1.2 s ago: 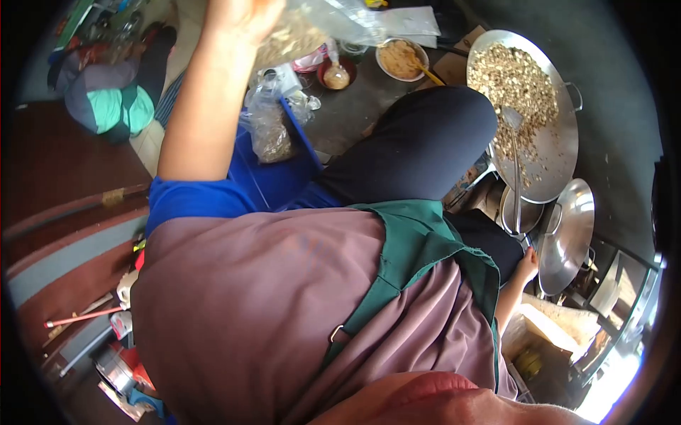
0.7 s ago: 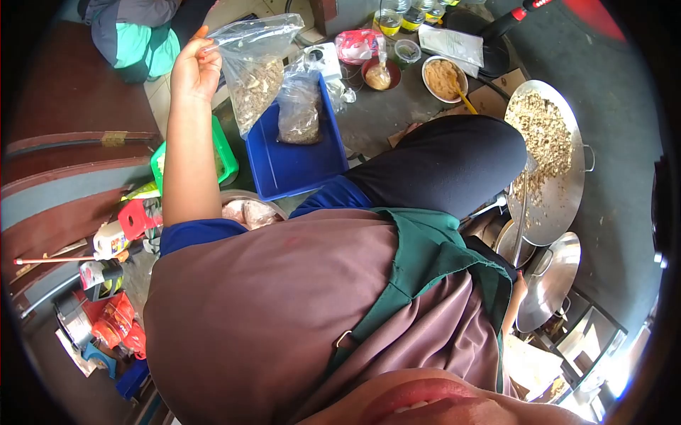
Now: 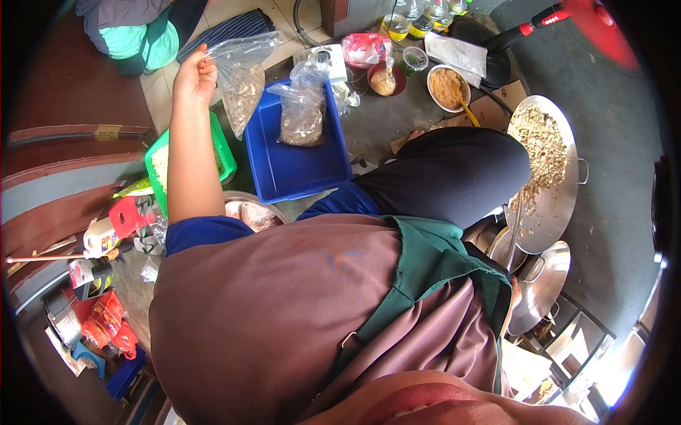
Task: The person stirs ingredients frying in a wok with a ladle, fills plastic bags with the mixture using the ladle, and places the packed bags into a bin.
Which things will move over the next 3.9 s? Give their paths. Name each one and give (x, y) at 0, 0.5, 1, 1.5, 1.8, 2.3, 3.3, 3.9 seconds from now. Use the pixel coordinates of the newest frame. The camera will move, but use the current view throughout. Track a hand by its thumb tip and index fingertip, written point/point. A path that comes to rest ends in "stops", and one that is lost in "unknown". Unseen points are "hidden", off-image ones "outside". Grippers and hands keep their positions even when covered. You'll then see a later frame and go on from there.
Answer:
clear plastic bag of fried mixture: (240, 83) (264, 108) (250, 96) (268, 97) stops
left hand: (204, 50)/(205, 47) (239, 91)/(239, 90) (262, 98)/(238, 98) (324, 125)/(292, 79) (325, 103)/(301, 70) (310, 88)/(306, 88) (508, 140)/(512, 104) (505, 116)/(507, 91)
right hand: (514, 276)/(512, 278) (515, 276)/(512, 279) (512, 274)/(509, 273) (515, 275)/(513, 272) (515, 277)/(514, 275) (514, 283)/(514, 279) (471, 269)/(471, 261) (419, 186)/(421, 185)

